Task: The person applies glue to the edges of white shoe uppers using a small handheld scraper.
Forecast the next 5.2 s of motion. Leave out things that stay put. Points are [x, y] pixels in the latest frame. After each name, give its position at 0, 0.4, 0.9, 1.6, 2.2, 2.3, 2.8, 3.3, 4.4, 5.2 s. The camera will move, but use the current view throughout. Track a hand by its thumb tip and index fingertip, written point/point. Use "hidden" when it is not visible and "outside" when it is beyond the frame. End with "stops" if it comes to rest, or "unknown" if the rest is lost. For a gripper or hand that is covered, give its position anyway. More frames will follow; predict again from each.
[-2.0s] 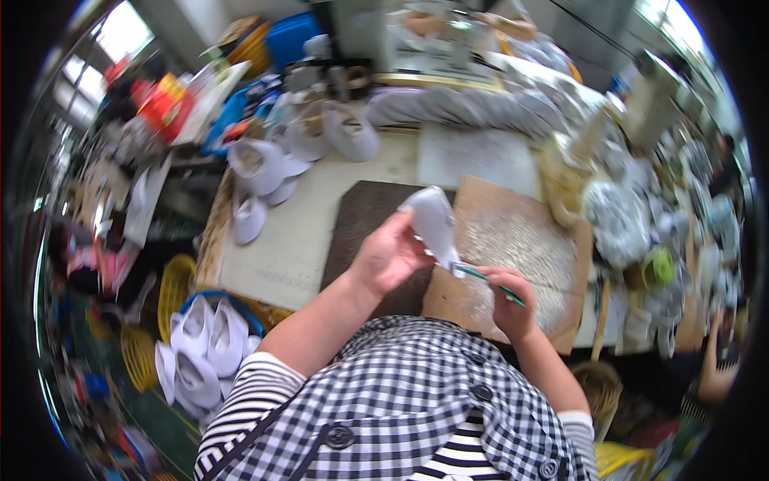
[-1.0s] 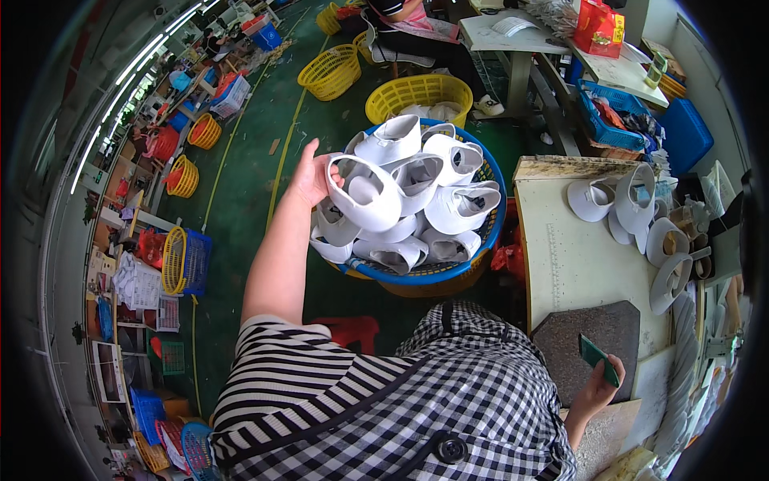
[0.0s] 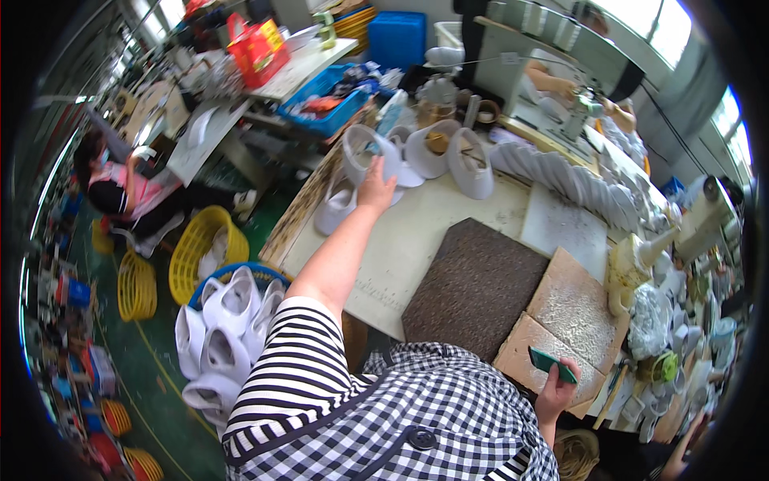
green handheld glue scraper: [553, 366] [570, 373] [538, 340] [552, 347] [565, 354] [557, 352] [580, 360] [632, 307] [550, 323] [589, 293]
white shoe upper: [367, 154] [466, 192] [519, 323] [509, 341] [576, 310] [566, 308] [543, 285] [553, 289] [548, 294] [589, 277]
left hand: [393, 178]/[379, 157] [452, 229]/[457, 203] [487, 322]/[512, 318] [485, 314]/[492, 318] [521, 289]/[514, 306] [544, 311]/[533, 321] [541, 277]/[531, 270] [548, 280]/[542, 283] [537, 293]/[537, 284] [568, 287]/[572, 280]
right hand: [555, 368]/[564, 359] [584, 359]/[578, 359] [531, 343]/[533, 335] [529, 377]/[528, 366] [556, 350]/[563, 339] [551, 348]/[558, 336] [600, 344]/[595, 336] [636, 306]/[640, 302] [555, 321]/[559, 314] [587, 294]/[596, 287]

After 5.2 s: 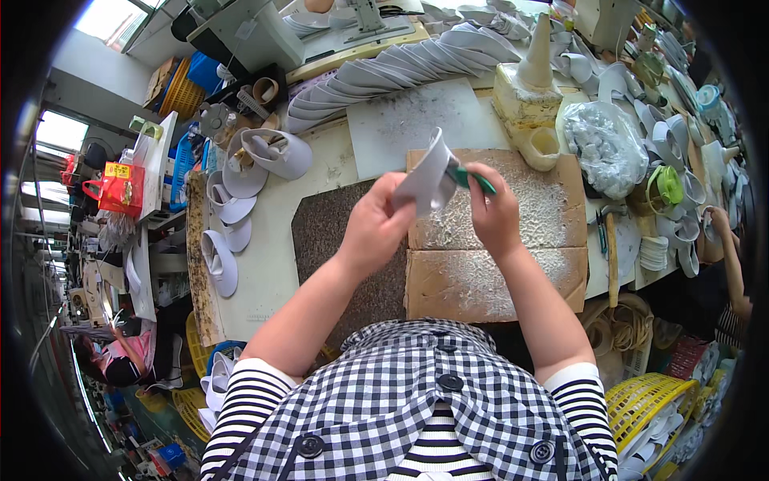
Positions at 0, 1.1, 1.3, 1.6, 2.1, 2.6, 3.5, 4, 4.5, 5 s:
green handheld glue scraper: [471, 179] [565, 203] [577, 159] [558, 141] [469, 232] [453, 264] [429, 276] [544, 207] [560, 140] [533, 192]
white shoe upper: [428, 176] [442, 246] [439, 247] [441, 248] [438, 247] [440, 245] [441, 244] [437, 246] [434, 242] [430, 227]
left hand: [414, 203]/[419, 190] [395, 276]/[401, 261] [412, 268]/[412, 274] [420, 270]/[420, 277] [413, 270]/[418, 274] [416, 271]/[421, 275] [410, 272]/[421, 275] [448, 241]/[450, 236] [432, 227]/[443, 223] [433, 258]/[441, 237]
right hand: [471, 181]/[474, 166] [566, 195]/[564, 188] [581, 152]/[581, 144] [561, 134]/[563, 128] [473, 223]/[469, 203] [461, 260]/[445, 260] [436, 272]/[421, 266] [549, 203]/[551, 190] [561, 137]/[564, 127] [538, 181]/[540, 166]

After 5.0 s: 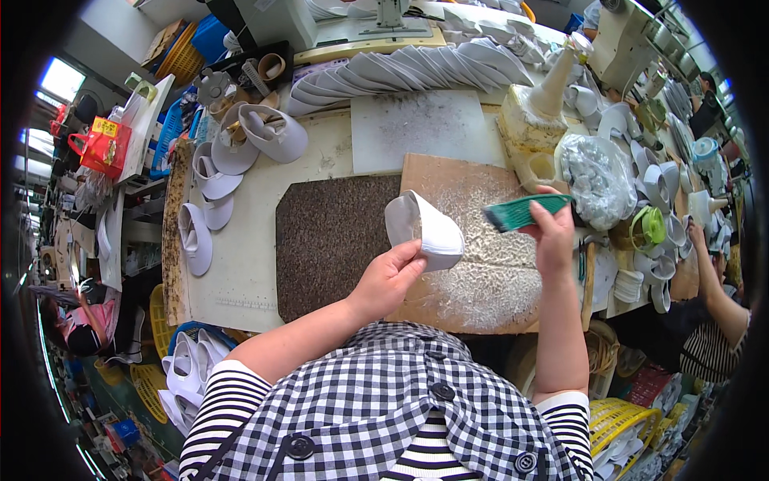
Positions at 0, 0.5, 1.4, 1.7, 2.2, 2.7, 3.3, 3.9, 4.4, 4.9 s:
green handheld glue scraper: [526, 213] [468, 265] [458, 276] [451, 288] [442, 281] [427, 291] [517, 217] [567, 169] [448, 225] [429, 274]
white shoe upper: [423, 232] [416, 255] [413, 289] [403, 274] [396, 266] [391, 255] [375, 234] [402, 249] [412, 267] [401, 258]
left hand: [422, 263]/[432, 243] [410, 276]/[423, 259] [380, 241]/[422, 244] [389, 256]/[405, 250] [367, 222]/[404, 228] [366, 218]/[394, 219] [348, 253]/[350, 244] [370, 255]/[383, 249] [386, 266]/[401, 259] [373, 251]/[396, 251]
right hand: [533, 203]/[537, 189] [471, 263]/[476, 256] [463, 270]/[466, 268] [449, 284]/[455, 279] [444, 274]/[441, 272] [426, 293]/[420, 284] [516, 219]/[521, 208] [565, 164]/[573, 154] [459, 213]/[462, 201] [436, 269]/[434, 257]

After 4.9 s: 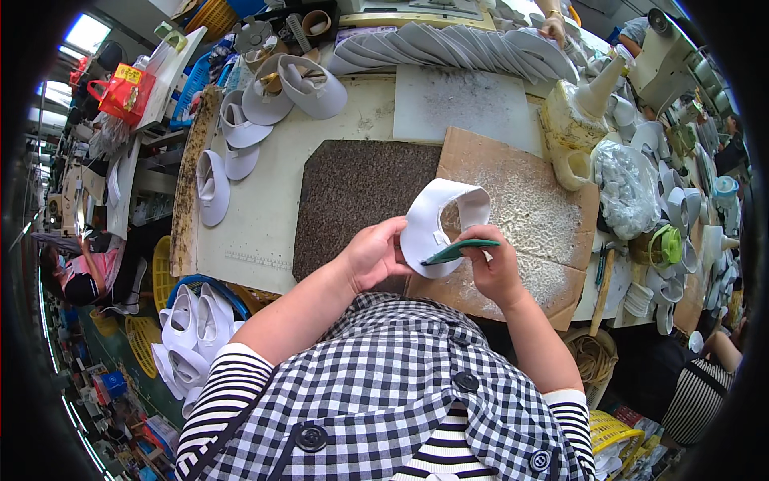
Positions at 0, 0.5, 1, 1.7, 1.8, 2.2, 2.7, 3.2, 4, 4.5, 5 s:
green handheld glue scraper: [459, 250] [459, 252] [460, 211] [458, 224] [448, 206] [450, 269] [437, 278] [491, 254] [478, 254] [476, 243] [562, 280]
white shoe upper: [442, 226] [446, 201] [450, 190] [424, 190] [430, 191] [419, 194] [374, 238] [374, 238] [441, 192] [448, 185] [486, 303]
left hand: [404, 220]/[425, 224] [386, 190]/[404, 196] [408, 203]/[423, 203] [398, 189]/[406, 181] [403, 189]/[411, 181] [396, 172]/[399, 162] [382, 205]/[386, 209] [362, 225]/[367, 225] [433, 139]/[426, 140] [385, 147]/[410, 126] [402, 264]/[423, 249]
right hand: [466, 246]/[467, 233] [462, 252]/[456, 241] [469, 213]/[471, 198] [458, 230]/[453, 213] [451, 213]/[444, 194] [450, 277]/[443, 268] [446, 282]/[430, 275] [497, 242]/[500, 231] [462, 254]/[462, 244] [472, 244]/[475, 237] [530, 288]/[538, 281]

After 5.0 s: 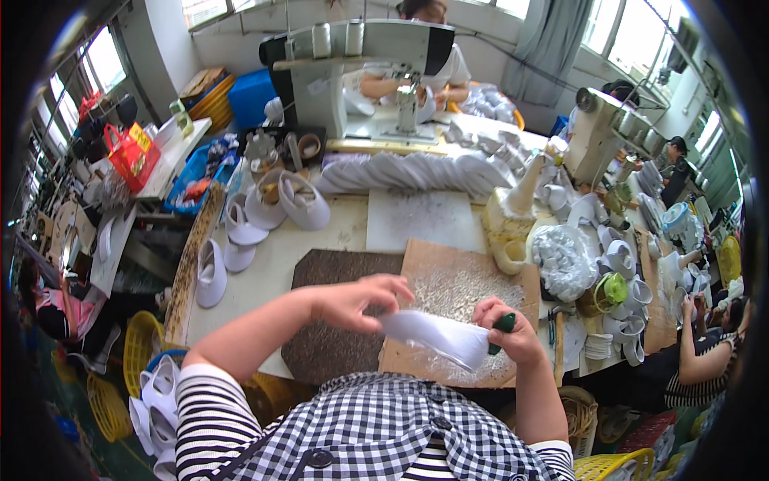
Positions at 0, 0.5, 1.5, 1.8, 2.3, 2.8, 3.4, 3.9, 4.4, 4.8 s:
green handheld glue scraper: [501, 329] [481, 351] [261, 362] [284, 343] [393, 351] [479, 439] [456, 334] [484, 332] [476, 344] [488, 360]
white shoe upper: [436, 337] [418, 348] [140, 427] [158, 434] [143, 433] hidden hidden hidden hidden hidden
white shoe upper: [211, 273] [211, 273] [211, 273] [211, 273] [211, 273] [224, 250] [393, 363] [448, 280] [458, 293] [455, 312]
left hand: [376, 333]/[392, 322] [372, 352]/[384, 318] [147, 459]/[135, 452] [179, 466]/[165, 466] [186, 338]/[201, 347] [237, 261]/[222, 257] [356, 290]/[398, 345] [365, 267]/[394, 280] [441, 300]/[434, 273] [424, 285]/[424, 272]
right hand: [476, 341]/[482, 334] [492, 323]/[478, 325] [230, 347]/[230, 344] [256, 325]/[256, 320] [395, 316]/[394, 327] [510, 421]/[492, 427] [437, 325]/[423, 316] [488, 306]/[481, 311] [466, 327]/[466, 322] [484, 347]/[475, 342]

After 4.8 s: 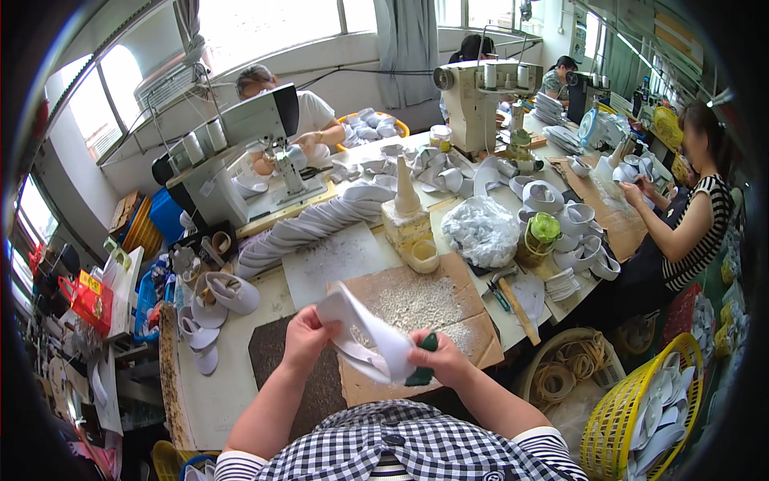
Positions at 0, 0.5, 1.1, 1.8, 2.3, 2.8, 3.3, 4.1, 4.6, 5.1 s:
green handheld glue scraper: [422, 361] [370, 366] [407, 351] [435, 245] [451, 267] [354, 307] [356, 337] [361, 341] [432, 329] [426, 322]
white shoe upper: [364, 333] [338, 345] [311, 330] [328, 332] [329, 310] [329, 314] [321, 309] [336, 327] [341, 332] [347, 334]
left hand: [339, 321]/[335, 311] [329, 326]/[339, 327] [298, 325]/[291, 309] [312, 336]/[321, 337] [320, 303]/[321, 300] [322, 312]/[323, 308] [322, 324]/[321, 311] [336, 362]/[324, 349] [348, 372]/[336, 365] [348, 347]/[357, 357]
right hand: [408, 352]/[403, 351] [354, 377]/[353, 365] [408, 323]/[402, 328] [437, 242]/[438, 234] [454, 258]/[455, 255] [358, 305]/[357, 297] [360, 337]/[358, 326] [360, 335]/[362, 331] [433, 322]/[434, 318] [427, 314]/[427, 309]

